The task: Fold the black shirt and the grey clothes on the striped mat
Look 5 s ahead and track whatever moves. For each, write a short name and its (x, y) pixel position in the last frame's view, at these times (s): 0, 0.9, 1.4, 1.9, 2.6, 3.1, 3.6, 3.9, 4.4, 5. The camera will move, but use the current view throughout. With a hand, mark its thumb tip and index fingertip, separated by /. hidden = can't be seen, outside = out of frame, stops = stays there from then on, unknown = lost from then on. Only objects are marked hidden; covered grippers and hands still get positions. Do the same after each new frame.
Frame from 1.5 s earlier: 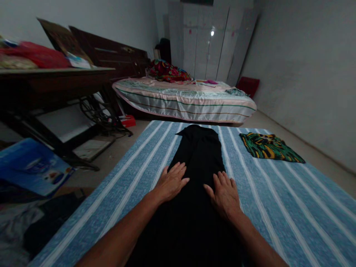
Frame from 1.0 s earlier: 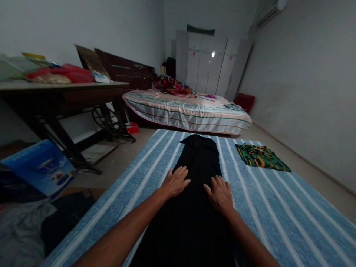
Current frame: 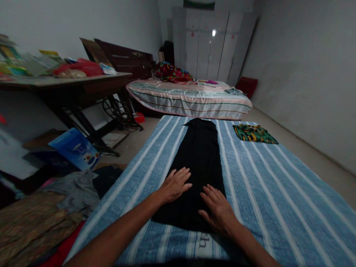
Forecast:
left hand: (190, 186)/(192, 175) (175, 194)/(186, 187) (173, 194)/(187, 188) unknown
right hand: (204, 210)/(200, 195) (201, 202)/(197, 192) (204, 199)/(198, 197) (204, 201)/(197, 198) (206, 236)/(200, 219) (203, 234)/(195, 222) (203, 240)/(194, 226) (206, 236)/(196, 227) (197, 223)/(193, 217) (194, 227)/(190, 226)

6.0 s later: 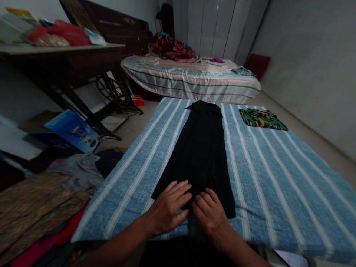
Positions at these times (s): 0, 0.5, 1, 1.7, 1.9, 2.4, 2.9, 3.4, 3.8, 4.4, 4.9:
left hand: (184, 210)/(193, 199) (186, 211)/(193, 199) (186, 214)/(194, 199) (186, 213)/(194, 199) (184, 213)/(193, 200) (178, 214)/(192, 199) (172, 214)/(191, 197) (172, 203)/(191, 194) (177, 199)/(191, 193) unknown
right hand: (197, 210)/(191, 207) (197, 210)/(191, 207) (211, 214)/(204, 210) (200, 211)/(194, 205) (199, 211)/(193, 206) (195, 214)/(188, 201) (194, 205)/(187, 198) (196, 209)/(188, 200) (196, 209)/(188, 197) (197, 201)/(189, 189) (198, 192)/(192, 190)

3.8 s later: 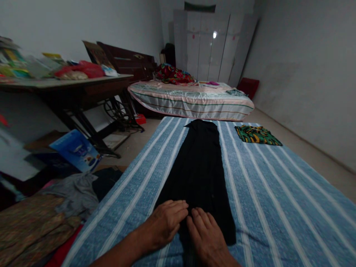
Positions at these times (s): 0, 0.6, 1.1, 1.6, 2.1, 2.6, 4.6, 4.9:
black button-up shirt: (199, 170) (199, 170) (200, 170) (201, 172) (201, 169) (197, 157) (203, 139) (200, 144)
right hand: (196, 234)/(187, 220) (196, 225)/(188, 211) (198, 215)/(192, 212) (201, 206)/(195, 205) (201, 204)/(196, 206) (201, 194)/(201, 196) (217, 149)/(217, 156) (203, 131)/(204, 132)

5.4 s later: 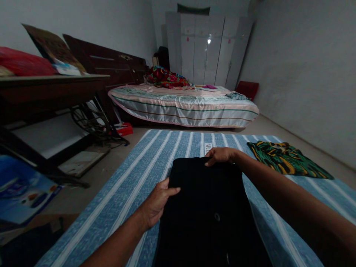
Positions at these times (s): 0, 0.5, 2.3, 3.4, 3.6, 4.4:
black button-up shirt: (208, 208) (208, 215) stops
left hand: (184, 189)/(185, 177) (183, 185)/(182, 176) (188, 176)/(184, 176) (188, 178)/(187, 173) (182, 177)/(182, 172) (208, 176)/(207, 167)
right hand: (206, 168)/(207, 169) (207, 167)/(209, 166) (233, 166)/(234, 171) (232, 167)/(239, 168) (230, 169)/(237, 169) (231, 164)/(237, 169)

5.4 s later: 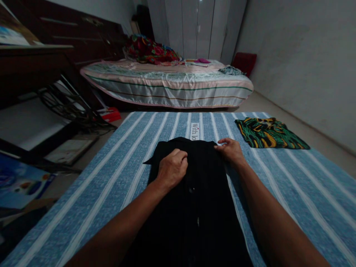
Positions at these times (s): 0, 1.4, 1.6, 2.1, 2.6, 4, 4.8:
left hand: (186, 159)/(190, 158) (202, 202)/(202, 175) (203, 200)/(202, 174) (205, 197)/(203, 172) (204, 198)/(202, 172) (205, 208)/(202, 177) (209, 188)/(202, 167)
right hand: (214, 146)/(219, 144) (214, 153)/(216, 149) (213, 152)/(217, 148) (224, 174)/(223, 159) (227, 181)/(229, 171) (214, 151)/(222, 155) unknown

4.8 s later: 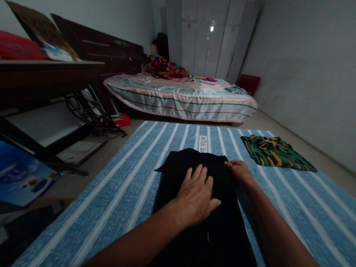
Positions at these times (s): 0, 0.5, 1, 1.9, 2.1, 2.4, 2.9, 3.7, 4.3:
black button-up shirt: (198, 206) (197, 205) (197, 206) (197, 204) (199, 204) (199, 206) (199, 217) stops
left hand: (220, 200)/(212, 179) (220, 189)/(212, 168) (221, 188)/(210, 168) (193, 163)/(188, 153) (196, 163)/(188, 150) (195, 167)/(193, 153) (201, 212)/(211, 201) outside outside

